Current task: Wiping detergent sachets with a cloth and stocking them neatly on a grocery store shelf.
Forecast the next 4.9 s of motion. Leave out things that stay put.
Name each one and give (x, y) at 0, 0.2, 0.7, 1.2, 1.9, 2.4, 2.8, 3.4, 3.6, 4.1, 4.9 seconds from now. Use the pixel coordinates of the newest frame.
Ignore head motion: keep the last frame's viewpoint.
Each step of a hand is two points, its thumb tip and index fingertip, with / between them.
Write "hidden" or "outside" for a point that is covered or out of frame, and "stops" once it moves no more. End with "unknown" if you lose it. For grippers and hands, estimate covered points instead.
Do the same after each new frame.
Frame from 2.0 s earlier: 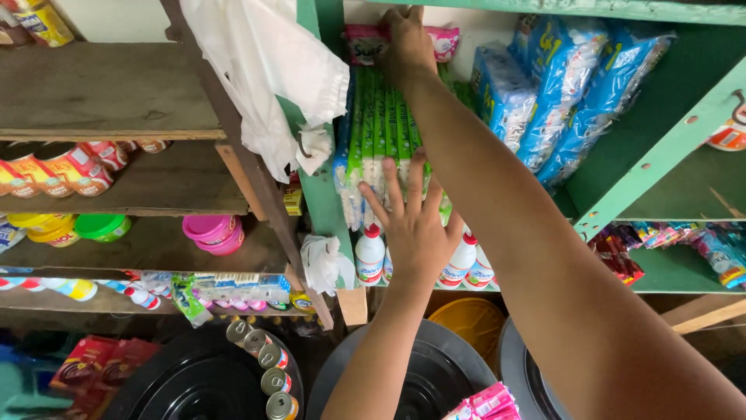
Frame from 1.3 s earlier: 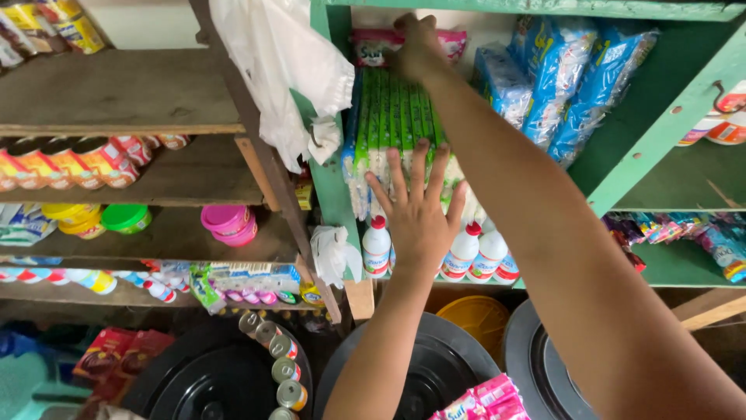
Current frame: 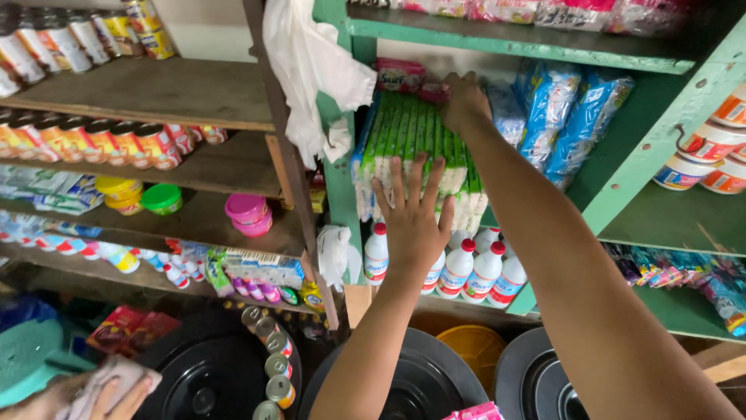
pink Surf sachet: (436, 91) (437, 81) (437, 79) (450, 70) hidden hidden hidden hidden hidden hidden hidden
pink Surf sachet: hidden hidden hidden hidden hidden hidden hidden outside (368, 404) (352, 416) outside
left hand: (452, 197)/(441, 161) (450, 195)/(439, 158) (448, 199)/(438, 163) (445, 198)/(433, 157) (382, 401)/(366, 360) outside outside/(350, 408) (364, 417)/(362, 393) (349, 392)/(374, 377) (340, 399)/(362, 375) (323, 396)/(357, 370)
right hand: (443, 107)/(444, 86) (449, 97)/(448, 73) (452, 72)/(474, 58) (484, 150)/(490, 112) outside outside (420, 419)/(420, 397) (400, 402)/(412, 387) outside outside outside/(353, 415)

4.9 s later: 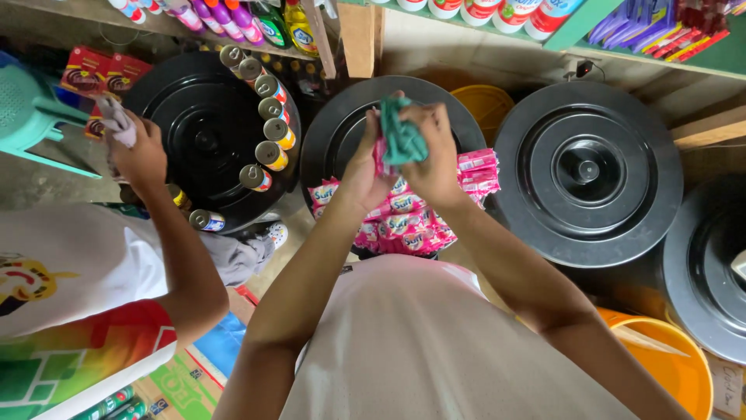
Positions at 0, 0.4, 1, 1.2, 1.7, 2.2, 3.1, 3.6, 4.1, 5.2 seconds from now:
green cloth: (401, 133) (382, 174) (407, 121) (369, 176) (377, 163) (398, 134) (427, 171) (443, 189) (443, 189) hidden
pink Surf sachet: (382, 152) (397, 127) (388, 157) (380, 128) (396, 124) (383, 152) (389, 148) (416, 134) outside outside
left hand: (360, 111)/(398, 89) (375, 109)/(405, 95) (368, 129)/(397, 105) (362, 117)/(395, 93) (360, 113)/(406, 99) (359, 115)/(412, 110) (389, 160)/(388, 133) (416, 140)/(420, 124) outside outside
right hand: (395, 157)/(397, 123) (395, 186)/(389, 159) (397, 156)/(402, 114) (379, 197)/(374, 155) (382, 185)/(376, 149) (400, 167)/(398, 131) (432, 183)/(441, 156) (427, 150)/(432, 123) outside outside

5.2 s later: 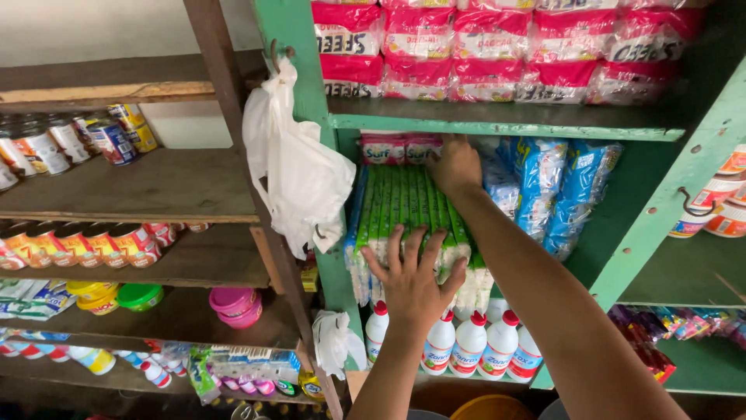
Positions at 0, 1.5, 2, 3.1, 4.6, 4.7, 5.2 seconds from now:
pink Surf sachet: (427, 149) (417, 150) (414, 150) (398, 154) hidden hidden hidden
left hand: (462, 260)/(440, 233) (460, 259)/(440, 233) (459, 259)/(439, 233) (456, 259)/(437, 236) outside outside outside
right hand: (430, 158)/(444, 127) (418, 158)/(427, 135) (409, 160)/(423, 130) (399, 165)/(397, 139) outside outside outside

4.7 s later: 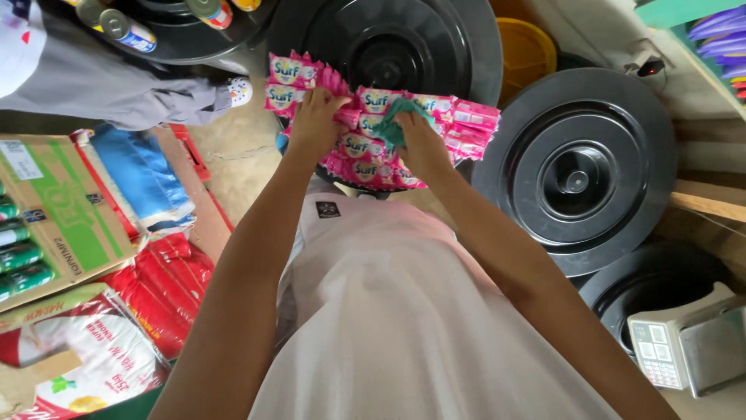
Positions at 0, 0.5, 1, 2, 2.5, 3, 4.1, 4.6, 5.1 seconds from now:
green cloth: (399, 121) (418, 91) outside (132, 16) outside outside outside (175, 16) (175, 12)
pink Surf sachet: (343, 112) (346, 79) (361, 82) (354, 21) outside (378, 3) (386, 80) (396, 38) (382, 32)
left hand: (345, 130)/(344, 100) (347, 61)/(350, 39) (337, 29)/(379, 36) outside outside outside (386, 41)/(430, 44) (364, 26)/(413, 24) (339, 11)/(385, 19)
right hand: (395, 150)/(396, 117) (458, 110)/(451, 88) (357, 61)/(373, 29) (303, 86)/(321, 51) (301, 66)/(325, 28) (331, 53)/(365, 26) (388, 49)/(420, 37) (347, 56)/(378, 47) (330, 43)/(364, 37)

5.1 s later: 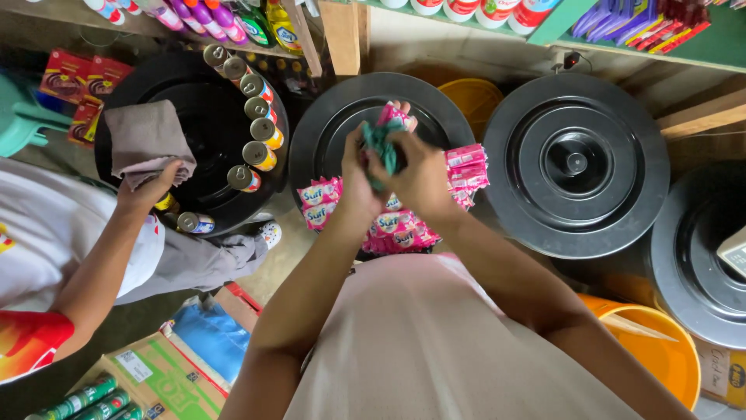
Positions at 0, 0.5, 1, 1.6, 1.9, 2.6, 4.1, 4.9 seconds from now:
green cloth: (381, 149) (390, 107) (429, 93) (414, 178) (429, 193) stops
pink Surf sachet: (394, 121) (377, 145) (390, 147) (379, 138) (374, 143) (419, 76) outside outside
left hand: (360, 127)/(391, 113) (352, 122)/(384, 114) (358, 116)/(400, 120) (383, 142)/(389, 122) (379, 145)/(380, 129) (429, 87)/(423, 54) outside outside
right hand: (372, 145)/(390, 130) (371, 125)/(392, 114) (428, 94)/(445, 105) (415, 190)/(423, 173) (423, 153)/(425, 135) (441, 93)/(443, 55) outside outside

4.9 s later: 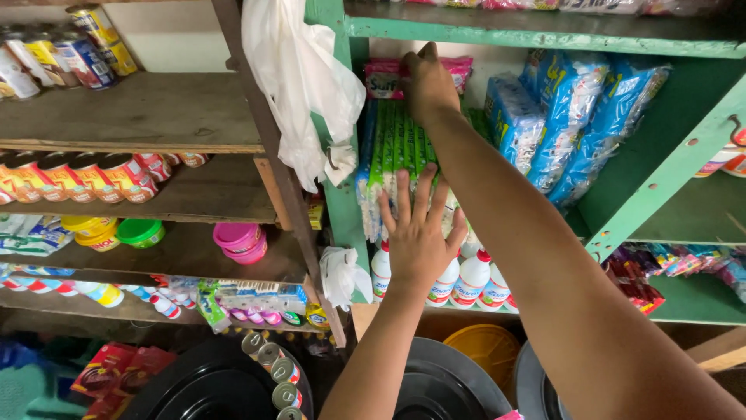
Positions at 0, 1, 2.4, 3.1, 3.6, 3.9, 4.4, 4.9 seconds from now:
pink Surf sachet: hidden hidden outside outside (395, 418) outside outside outside
left hand: (458, 214)/(443, 175) (441, 225)/(434, 184) outside (377, 410)/(397, 400) (385, 403)/(405, 395) (392, 408)/(411, 394) (395, 401)/(414, 397) (412, 413)/(443, 398)
right hand: (403, 86)/(403, 68) (515, 341)/(508, 328) (466, 417)/(458, 404) (447, 408)/(431, 391) outside/(409, 415) outside/(412, 411) outside/(420, 418) outside

